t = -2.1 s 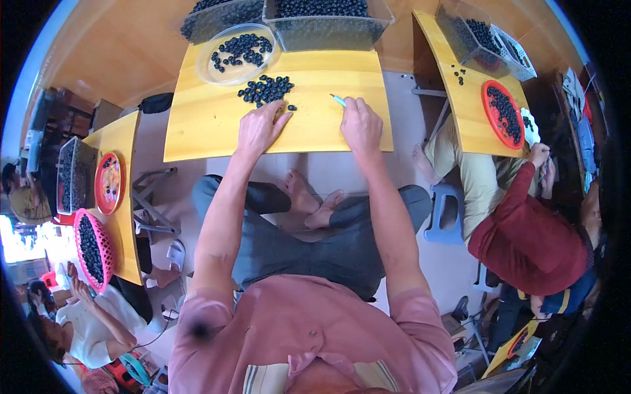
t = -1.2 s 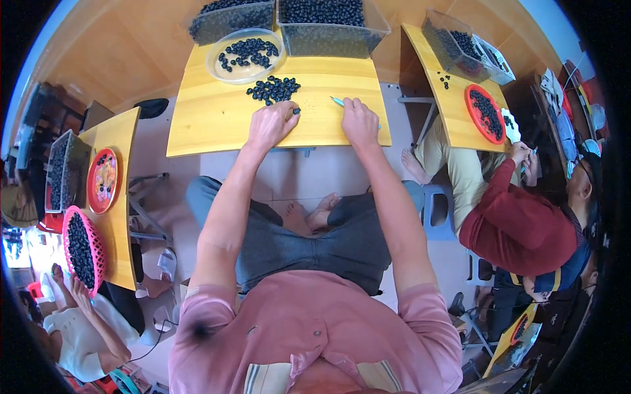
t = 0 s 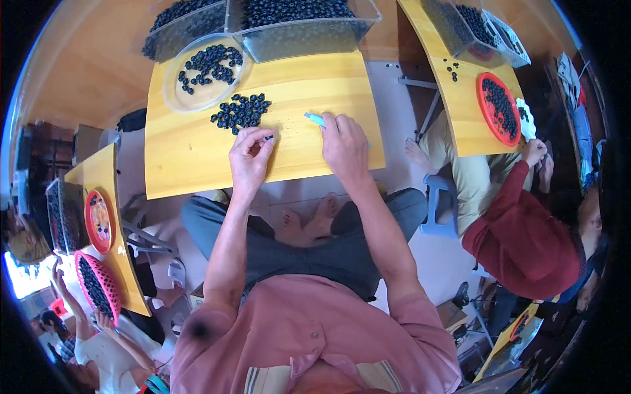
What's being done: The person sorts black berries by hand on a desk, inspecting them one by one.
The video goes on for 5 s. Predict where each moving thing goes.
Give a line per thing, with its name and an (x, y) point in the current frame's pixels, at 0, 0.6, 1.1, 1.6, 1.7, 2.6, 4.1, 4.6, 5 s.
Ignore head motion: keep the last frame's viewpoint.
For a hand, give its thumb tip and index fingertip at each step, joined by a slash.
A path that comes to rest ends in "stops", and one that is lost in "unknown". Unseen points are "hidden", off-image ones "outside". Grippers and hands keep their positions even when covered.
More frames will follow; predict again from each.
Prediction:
light blue utility knife: (317, 120) (327, 125) (332, 94) (314, 110) (311, 113) (295, 126) (301, 115) stops
black berry: (268, 138) (282, 135) (281, 134) (277, 118) (278, 119) (282, 122) hidden hidden hidden
left hand: (273, 139)/(271, 132) (284, 139)/(282, 130) (282, 138)/(281, 129) (279, 123)/(277, 115) (280, 122)/(278, 114) (285, 126)/(277, 111) (244, 120)/(239, 111) (250, 142)/(245, 132) (249, 144)/(245, 132)
right hand: (323, 126)/(327, 117) (322, 118)/(313, 119) (325, 106)/(318, 101) (317, 117)/(318, 109) (317, 118)/(317, 112) (309, 131)/(302, 118) (316, 123)/(311, 113) stops

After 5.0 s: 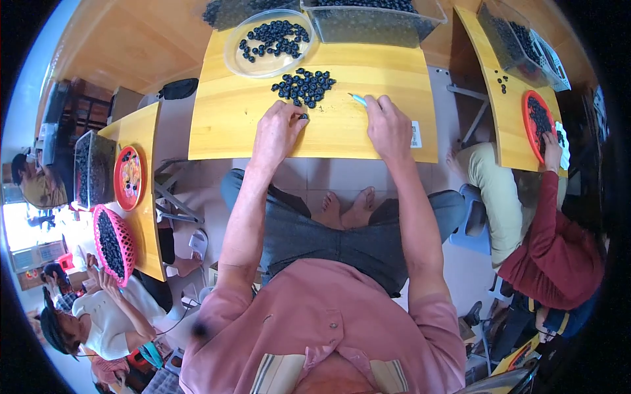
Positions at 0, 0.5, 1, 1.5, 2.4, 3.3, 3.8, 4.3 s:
black berry: (304, 116) (315, 116) (339, 101) (342, 102) (334, 98) hidden hidden hidden
left hand: (305, 121)/(302, 108) (320, 120)/(316, 112) (343, 105)/(337, 94) (346, 107)/(339, 94) (334, 99)/(332, 92) (298, 110)/(292, 102) stops

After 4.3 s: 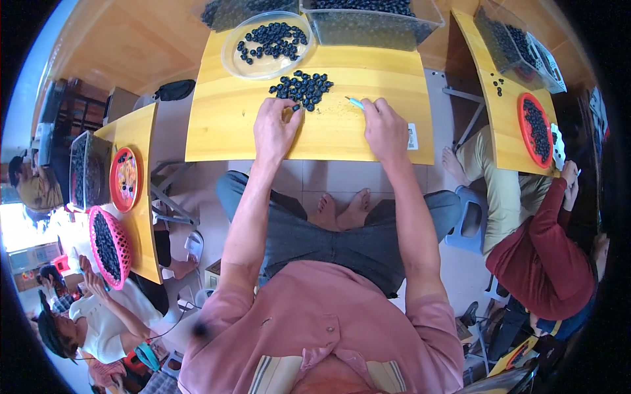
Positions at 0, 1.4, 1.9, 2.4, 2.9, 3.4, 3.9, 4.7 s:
black berry: (296, 107) (340, 105) (339, 105) (338, 104) hidden hidden hidden hidden
black berry: hidden hidden hidden hidden hidden (309, 107) (322, 100) (340, 103)
left hand: (299, 113)/(292, 105) (342, 110)/(338, 94) (342, 110)/(333, 92) (339, 108)/(337, 101) (301, 92)/(294, 83) (312, 112)/(301, 106) (325, 106)/(321, 97) (343, 108)/(338, 91)

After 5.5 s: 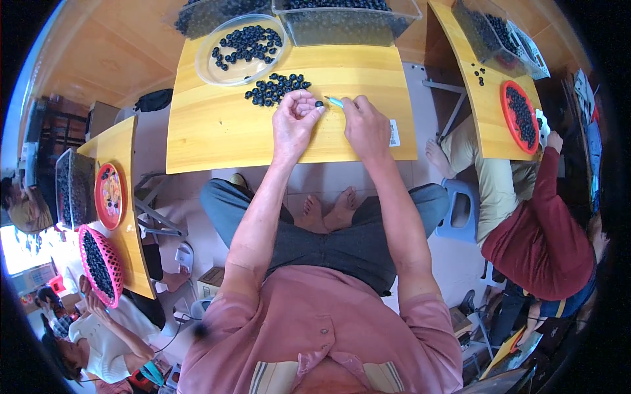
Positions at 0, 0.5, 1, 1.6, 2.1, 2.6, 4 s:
black berry: hidden hidden (282, 107) (310, 103) (316, 105) (318, 105) hidden
left hand: (321, 108)/(312, 96) (263, 55)/(259, 44) (287, 112)/(281, 105) (315, 107)/(310, 101) (321, 109)/(313, 95) (322, 109)/(312, 98) (316, 107)/(314, 99)

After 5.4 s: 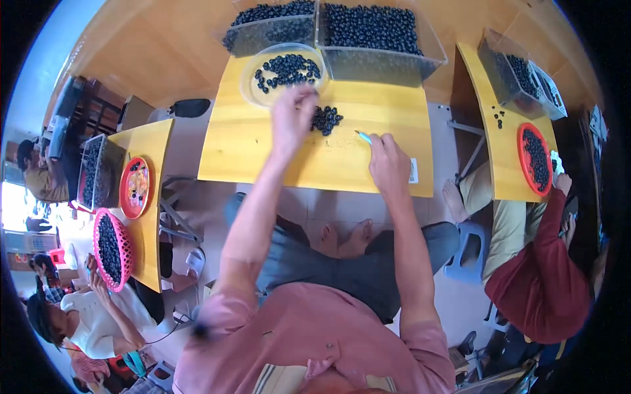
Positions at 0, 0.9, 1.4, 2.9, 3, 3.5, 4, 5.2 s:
left hand: (318, 103)/(316, 93) (441, 381)/(441, 357) (329, 167)/(332, 158) (351, 139)/(347, 129) (352, 140)/(347, 127) (352, 141)/(347, 125) (351, 139)/(351, 132) (306, 139)/(303, 131)

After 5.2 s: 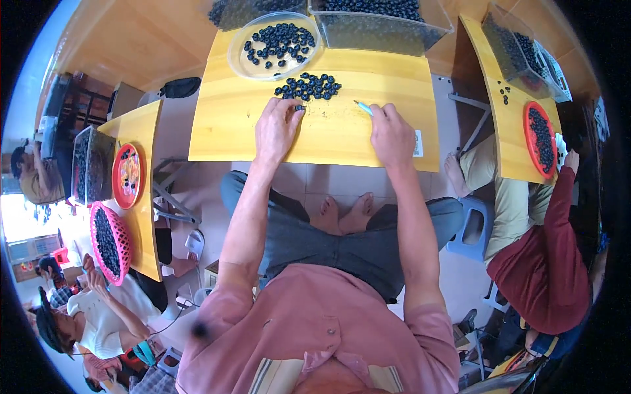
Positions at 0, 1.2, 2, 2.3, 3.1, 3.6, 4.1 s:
black berry: (299, 107) (346, 112) (342, 108) hidden hidden hidden hidden
black berry: hidden hidden hidden hidden (292, 106) (339, 108) (344, 111)
left hand: (301, 112)/(297, 103) (349, 115)/(344, 100) (345, 114)/(338, 100) (336, 101)/(335, 94) (295, 110)/(292, 102) (341, 111)/(338, 104) (348, 115)/(342, 99)

